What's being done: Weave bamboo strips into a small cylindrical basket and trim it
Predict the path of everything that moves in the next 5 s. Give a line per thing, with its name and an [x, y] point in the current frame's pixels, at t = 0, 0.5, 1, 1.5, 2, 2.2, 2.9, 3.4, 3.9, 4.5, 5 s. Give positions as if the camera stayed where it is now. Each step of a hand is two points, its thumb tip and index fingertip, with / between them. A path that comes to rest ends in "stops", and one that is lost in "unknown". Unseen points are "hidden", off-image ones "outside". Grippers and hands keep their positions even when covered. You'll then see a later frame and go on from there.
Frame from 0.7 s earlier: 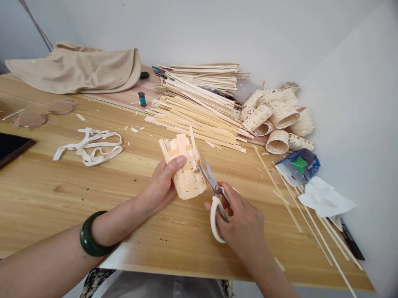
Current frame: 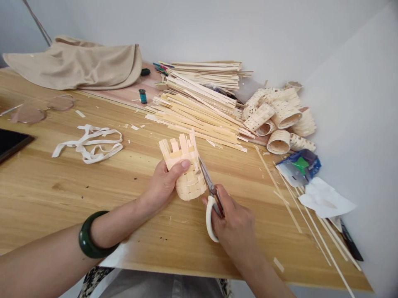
small woven bamboo basket: [187, 172] [184, 165] [183, 162] [181, 154] [187, 153] [182, 155] [193, 150] [193, 154] [193, 154] [190, 156] [184, 156]
white-handled scissors: [212, 194] [267, 188] [279, 198] stops
left hand: [193, 159]/[193, 159] [178, 139]/[194, 148] [176, 141]/[195, 147] [184, 141]/[189, 142] [187, 144]/[197, 152] [189, 148]/[194, 152] [200, 161]/[199, 150] [194, 153]/[204, 157] [194, 154]/[203, 160] [186, 145]/[201, 154] [193, 152]/[196, 152]
right hand: [208, 198]/[213, 188] [261, 193]/[268, 186] [241, 188]/[242, 170] [181, 179]/[195, 149] [204, 168]/[190, 158] [199, 169]/[191, 160] [201, 167]/[197, 157] [209, 166]/[194, 160] [207, 170]/[191, 163] [211, 169]/[190, 168] [210, 158]/[202, 156]

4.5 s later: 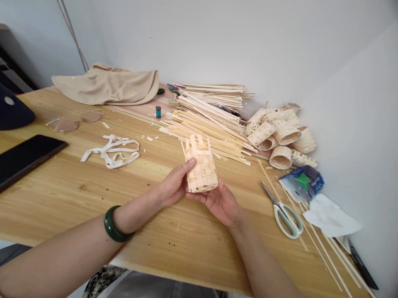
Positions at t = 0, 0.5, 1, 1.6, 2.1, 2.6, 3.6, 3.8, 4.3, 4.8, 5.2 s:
small woven bamboo basket: [200, 166] [194, 166] [197, 172] [200, 186] [194, 174] [193, 176] [197, 163] [198, 164] [192, 175] [192, 174] [204, 163]
left hand: [198, 156]/[209, 165] [203, 162]/[205, 162] [207, 169]/[206, 164] [200, 163]/[214, 183] [197, 155]/[206, 165] [199, 158]/[204, 166] [192, 151]/[197, 148] [191, 153]/[189, 137] [192, 153]/[191, 159] [189, 153]/[183, 163] [201, 159]/[195, 148]
right hand: [219, 178]/[199, 176] [217, 169]/[209, 167] [214, 161]/[211, 164] [216, 172]/[206, 180] [206, 184]/[209, 158] [185, 207]/[207, 158] [199, 181]/[204, 155] [200, 182]/[205, 154] [201, 179]/[195, 161] [203, 173]/[195, 162] [201, 178]/[214, 157]

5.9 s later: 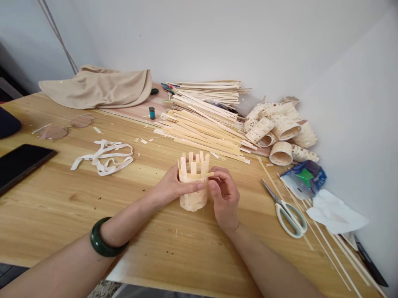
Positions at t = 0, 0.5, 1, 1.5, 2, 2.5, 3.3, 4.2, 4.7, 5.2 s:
small woven bamboo basket: [193, 183] [193, 183] [194, 178] [186, 178] [179, 167] [178, 166] [182, 173] [184, 180] [185, 195] [185, 194]
long flat bamboo strip: hidden hidden hidden hidden hidden [202, 141] [222, 149] [220, 168] [215, 176] [211, 171]
left hand: [207, 186]/[205, 170] [206, 186]/[200, 163] [208, 190]/[201, 159] [196, 170]/[195, 161] [186, 156]/[186, 154] [185, 155]/[185, 151] [196, 169]/[193, 159] [196, 176]/[198, 165] [195, 186]/[205, 179] [190, 178]/[206, 182]
right hand: [211, 179]/[210, 177] [206, 179]/[208, 169] [204, 185]/[210, 170] [214, 166]/[209, 167] [214, 144]/[210, 146] [208, 148]/[211, 154] [225, 157]/[220, 157] [214, 168]/[210, 172] [211, 176]/[210, 184] [211, 173]/[203, 174]

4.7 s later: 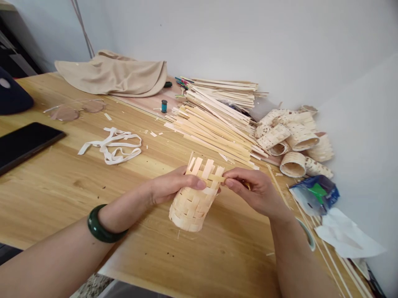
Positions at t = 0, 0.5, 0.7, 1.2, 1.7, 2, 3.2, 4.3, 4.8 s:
small woven bamboo basket: [195, 197] [195, 197] [193, 195] [195, 185] [194, 195] [193, 194] [191, 191] [209, 176] [214, 170]
long flat bamboo strip: [229, 180] [226, 175] [222, 173] [222, 168] [219, 170] [219, 169] [262, 200] [257, 178] [290, 207]
left hand: [208, 189]/[217, 182] [204, 180]/[218, 186] [200, 178]/[215, 188] [209, 173]/[209, 167] [201, 167]/[214, 188] [203, 168]/[217, 187] [208, 178]/[209, 176] [196, 154]/[193, 145] [216, 183]/[206, 146]
right hand: [225, 180]/[222, 188] [225, 177]/[218, 177] [223, 179]/[213, 177] [224, 171]/[217, 169] [225, 176]/[216, 169] [226, 177]/[220, 168] [216, 179]/[210, 180] [224, 165]/[221, 153] [222, 173]/[229, 159]

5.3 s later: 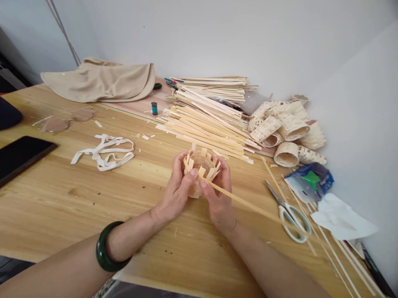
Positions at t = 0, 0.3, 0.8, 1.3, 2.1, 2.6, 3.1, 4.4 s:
small woven bamboo basket: [200, 171] [200, 171] [197, 170] [193, 177] [191, 177] [190, 175] [193, 181] [194, 193]
long flat bamboo strip: [249, 205] [244, 184] [255, 185] [271, 198] [273, 185] [274, 186] [278, 200] [274, 170]
left hand: [196, 167]/[192, 154] [197, 168]/[194, 150] [200, 164]/[193, 150] [194, 160]/[194, 157] [189, 156]/[191, 156] [190, 160]/[187, 158] [197, 163]/[195, 162] [201, 159]/[209, 170]
right hand: [200, 180]/[213, 157] [200, 174]/[211, 155] [195, 177]/[213, 150] [197, 176]/[200, 151] [201, 176]/[192, 163] [192, 182]/[196, 151] [196, 175]/[202, 153] [203, 169]/[208, 157]

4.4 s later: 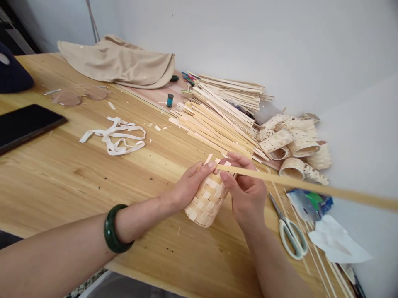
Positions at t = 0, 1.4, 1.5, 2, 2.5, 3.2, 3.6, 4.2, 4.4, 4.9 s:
small woven bamboo basket: [208, 195] [200, 175] [205, 176] [203, 179] [214, 174] [214, 177] [216, 175] [213, 173] [212, 172] [209, 173]
long flat bamboo strip: [302, 185] [271, 173] [267, 191] [252, 191] [233, 172] [246, 184] [231, 172] [264, 197] [266, 190] [259, 206]
left hand: [222, 161]/[225, 174] [205, 153]/[197, 155] [210, 159]/[199, 154] [201, 157]/[198, 153] [221, 175]/[200, 132] [219, 181]/[212, 163] [219, 182]/[224, 162] [217, 177]/[208, 165] [216, 174]/[206, 164] [216, 172]/[205, 137]
right hand: [222, 171]/[227, 160] [232, 167]/[226, 170] [233, 167]/[228, 169] [224, 173]/[222, 182] [243, 164]/[223, 156] [238, 168]/[223, 160] [239, 168]/[223, 159] [222, 176]/[226, 158] [218, 174]/[225, 158] [212, 176]/[224, 159]

